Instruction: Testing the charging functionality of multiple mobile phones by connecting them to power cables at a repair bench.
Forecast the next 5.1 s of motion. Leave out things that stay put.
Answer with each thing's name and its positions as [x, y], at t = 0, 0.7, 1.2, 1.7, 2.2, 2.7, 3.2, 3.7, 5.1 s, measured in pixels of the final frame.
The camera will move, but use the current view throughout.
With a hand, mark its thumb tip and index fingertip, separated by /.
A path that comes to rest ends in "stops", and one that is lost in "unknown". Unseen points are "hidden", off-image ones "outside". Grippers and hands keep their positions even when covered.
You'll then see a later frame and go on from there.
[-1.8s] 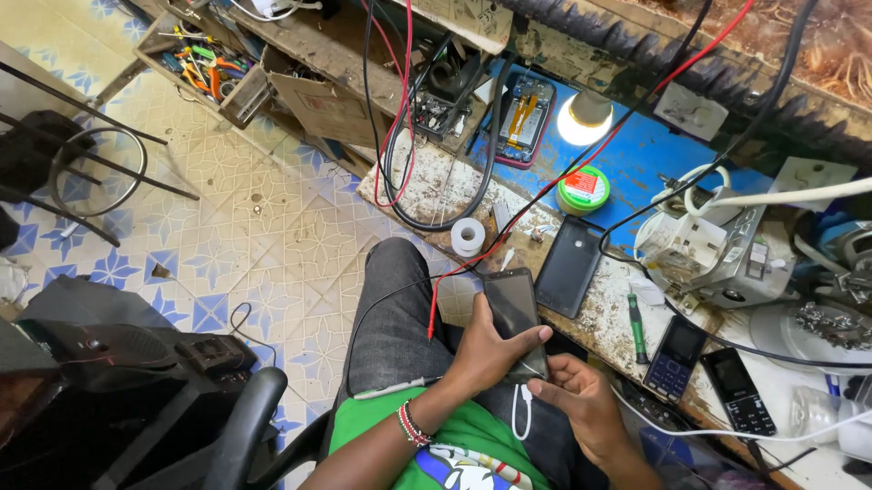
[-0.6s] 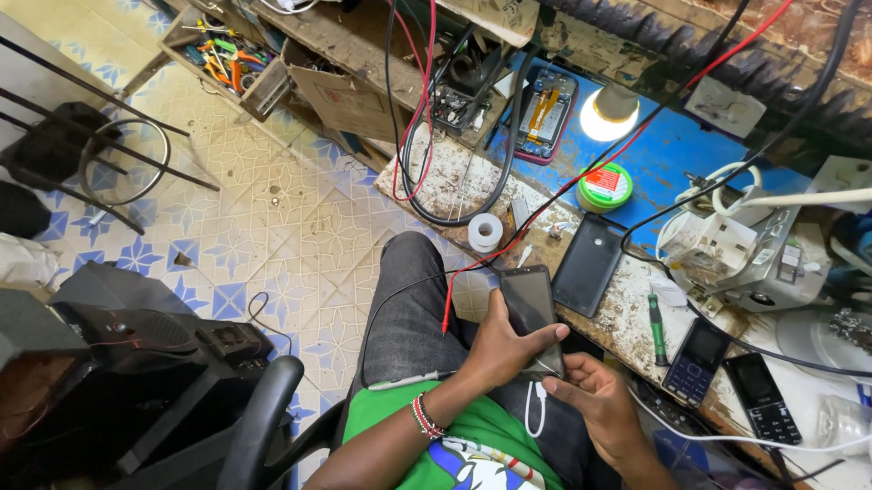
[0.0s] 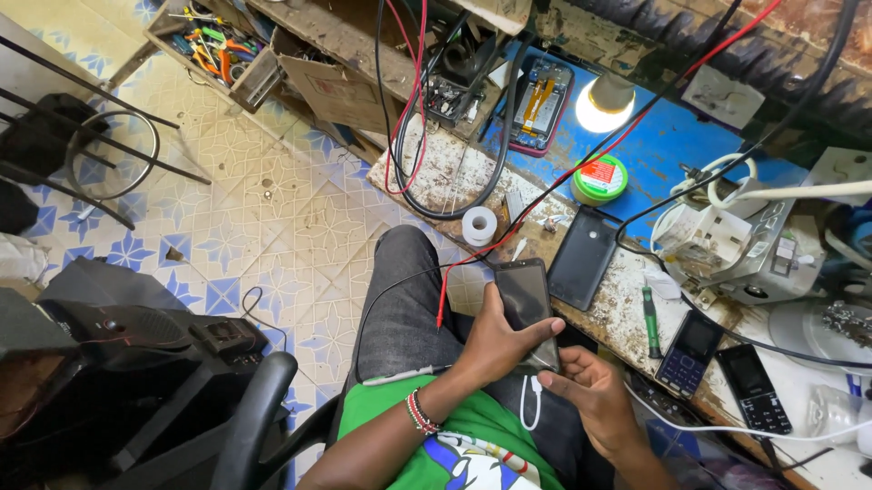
white charging cable: [651, 412] [649, 413] [648, 411] [651, 409] [648, 411] [650, 413] [644, 406] [649, 412] [606, 381]
left hand: [560, 321]/[515, 306] [559, 321]/[512, 308] [558, 321]/[518, 302] [557, 323]/[519, 299] [559, 324]/[518, 303] [558, 323]/[517, 303] [557, 323]/[519, 300] [557, 324]/[516, 306] [515, 298]/[527, 304]
right hand: [541, 375]/[544, 358] [541, 375]/[546, 359] [540, 376]/[542, 359] [540, 377]/[542, 359] [539, 377]/[542, 359] [538, 378]/[541, 361] [537, 376]/[538, 359] [537, 378]/[541, 361] [512, 387]/[528, 364]

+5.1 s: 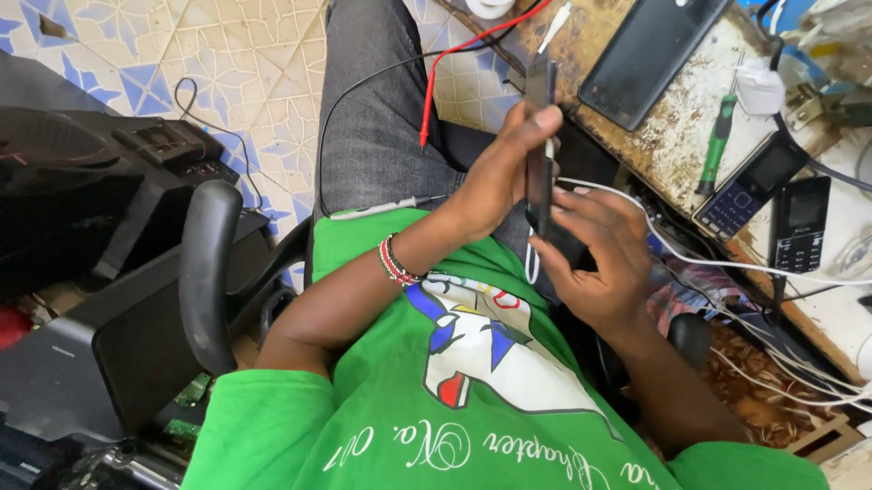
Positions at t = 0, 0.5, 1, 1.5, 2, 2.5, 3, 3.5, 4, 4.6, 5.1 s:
black Tecno smartphone: [540, 147] [548, 164] [549, 170] [553, 174] [549, 179] [554, 183] [553, 178] [544, 174] [540, 170] stops
white charging cable: [651, 231] [665, 247] [666, 248] [668, 251] [654, 245] [668, 252] [676, 253] [672, 249] [688, 253] [692, 252] [702, 243]
black Tecno phone battery: hidden [544, 184] [548, 187] [552, 188] [548, 196] [557, 200] [561, 207] [545, 203] [544, 196] stops
left hand: [548, 111]/[559, 118] [537, 96]/[623, 129] [540, 106]/[613, 139] [553, 110]/[617, 149] [555, 125]/[607, 160] [559, 121]/[610, 166] [577, 169]/[605, 155] [565, 164]/[597, 147] [554, 158]/[588, 145] [548, 156]/[590, 152] [549, 173]/[590, 158]
right hand: [526, 236]/[553, 210] [536, 233]/[539, 216] [539, 235]/[544, 232] [544, 240]/[543, 226] [540, 242]/[548, 242] [551, 254]/[562, 247] [570, 247]/[575, 245] [546, 246]/[550, 242] [551, 229]/[559, 237] [552, 235]/[557, 221] [559, 247]/[566, 239]

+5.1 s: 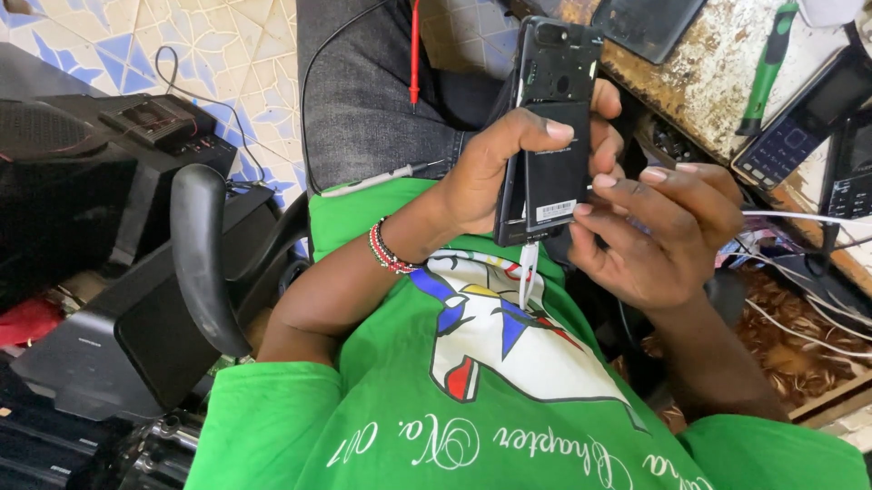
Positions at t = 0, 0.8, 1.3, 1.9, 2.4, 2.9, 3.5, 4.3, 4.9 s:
black Tecno smartphone: [548, 129] [565, 143] [558, 140] [555, 137] [549, 137] [544, 132] [559, 135] [603, 167] [581, 144]
white charging cable: [752, 214] [749, 213] [738, 211] [728, 208] [716, 209] [700, 211] [705, 208] [702, 205] [689, 201]
black Tecno phone battery: [556, 163] [569, 176] [559, 170] [553, 166] [547, 165] [546, 161] [556, 164] [580, 198] [568, 177]
left hand: [560, 137]/[611, 113] [531, 67]/[639, 122] [528, 72]/[631, 123] [532, 64]/[628, 122] [530, 64]/[621, 120] [519, 77]/[599, 93] [532, 81]/[642, 81] [619, 198]/[623, 176] [609, 150]/[628, 135]
right hand: [575, 223]/[583, 211] [583, 237]/[578, 212] [559, 232]/[576, 226] [555, 221]/[560, 218] [535, 233]/[545, 216] [511, 258]/[551, 199] [519, 265]/[552, 207] [582, 229]/[607, 256] [582, 229]/[552, 201]

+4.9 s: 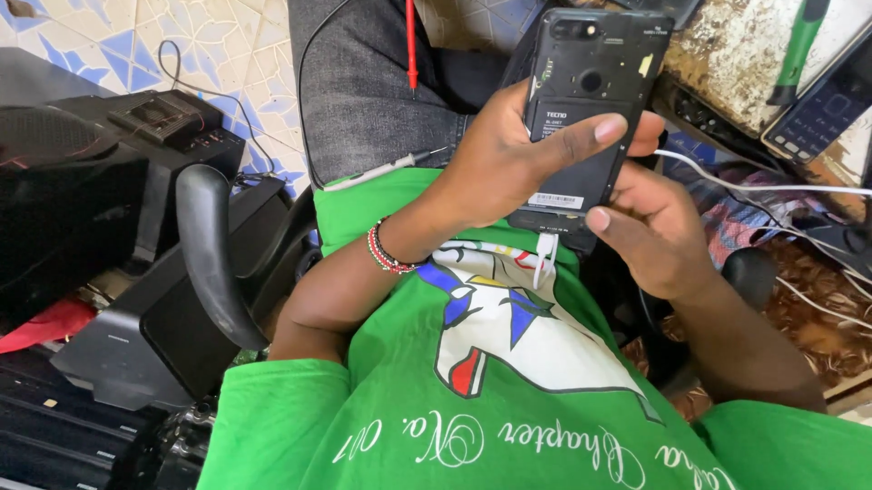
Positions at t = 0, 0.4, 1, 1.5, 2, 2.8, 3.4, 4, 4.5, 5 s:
black Tecno smartphone: [589, 120] [593, 120] [602, 141] [619, 105] [589, 75] [602, 85] [600, 87] [597, 79] [518, 51] [496, 37]
white charging cable: [708, 178] [706, 181] [712, 192] [710, 195] [734, 197] [731, 197] [725, 196] [737, 196] [654, 130] [658, 124]
black Tecno phone battery: [575, 157] [577, 158] [593, 172] hidden hidden hidden hidden hidden hidden hidden
left hand: [617, 125]/[639, 107] [619, 133]/[642, 108] [573, 217]/[675, 91] [632, 207]/[613, 110] [625, 152]/[575, 69] [626, 167]/[576, 76] [624, 168]/[563, 90] [623, 167]/[565, 78] [579, 137]/[530, 32] [557, 127]/[508, 61]
right hand: [592, 211]/[560, 181] [586, 209]/[558, 182] [603, 221]/[569, 171] [602, 191]/[632, 212] [620, 167]/[609, 165] [615, 175]/[613, 184] [613, 173]/[610, 181] [634, 125]/[630, 135] [576, 178]/[559, 200] [542, 183]/[533, 195]

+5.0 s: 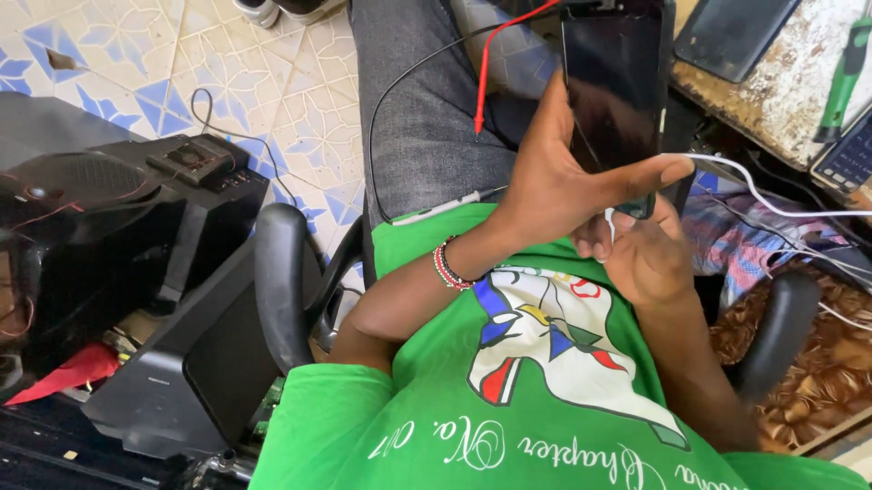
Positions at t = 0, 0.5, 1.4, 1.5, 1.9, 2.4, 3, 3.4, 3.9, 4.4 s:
black Tecno smartphone: [616, 98] [600, 122] [583, 133] [580, 130] [502, 141] [478, 159] [480, 163] [482, 159] [435, 120] [509, 129]
white charging cable: [729, 163] [737, 187] [754, 194] [752, 193] [705, 162] [685, 165] [692, 162] [704, 154] [793, 172] [760, 193]
dark phone back cover: [733, 31] [733, 31] [733, 31] [733, 31] [733, 31] [733, 31] [733, 31] [733, 31] [733, 31] outside
black Tecno phone battery: hidden hidden hidden hidden [530, 168] [508, 182] [508, 184] [509, 180] [468, 152] [514, 154]
left hand: [679, 169]/[619, 116] [671, 188]/[614, 118] [661, 207]/[608, 127] [656, 212]/[606, 129] [508, 209]/[570, 76] [506, 203]/[526, 131] [502, 209]/[524, 139] [505, 207]/[525, 137] [445, 155]/[492, 67] [427, 60]/[609, 26]
right hand: [618, 215]/[607, 226] [621, 218]/[596, 242] [613, 233]/[599, 216] [617, 233]/[607, 214] [564, 230]/[582, 216] [549, 237]/[572, 225] [555, 240]/[565, 233] [557, 237]/[567, 233] [624, 158]/[635, 139] [709, 8]/outside

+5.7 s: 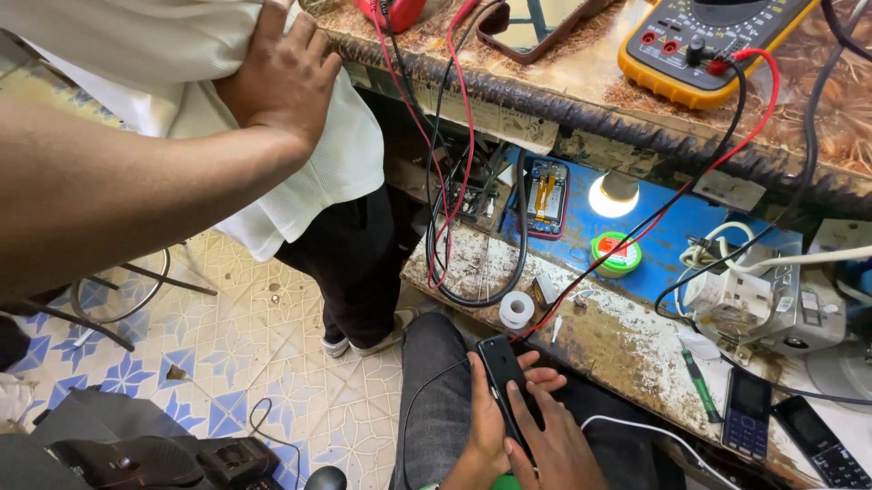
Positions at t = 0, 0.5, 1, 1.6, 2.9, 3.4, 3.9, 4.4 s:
black Tecno smartphone: [508, 397] [504, 380] [517, 395] [518, 403] [514, 388] [526, 391] stops
left hand: [472, 359]/[539, 357] [478, 354]/[507, 364] [481, 352]/[496, 334] [494, 359]/[508, 341] [473, 360]/[488, 329] [492, 375]/[502, 351] [496, 382]/[501, 365] [496, 384]/[502, 365]
right hand: [502, 438]/[508, 383] [523, 428]/[523, 385] [558, 399]/[531, 395] [543, 397]/[527, 407] [547, 400]/[527, 401] [558, 404]/[538, 404] [537, 429]/[530, 404] [533, 432]/[526, 412]

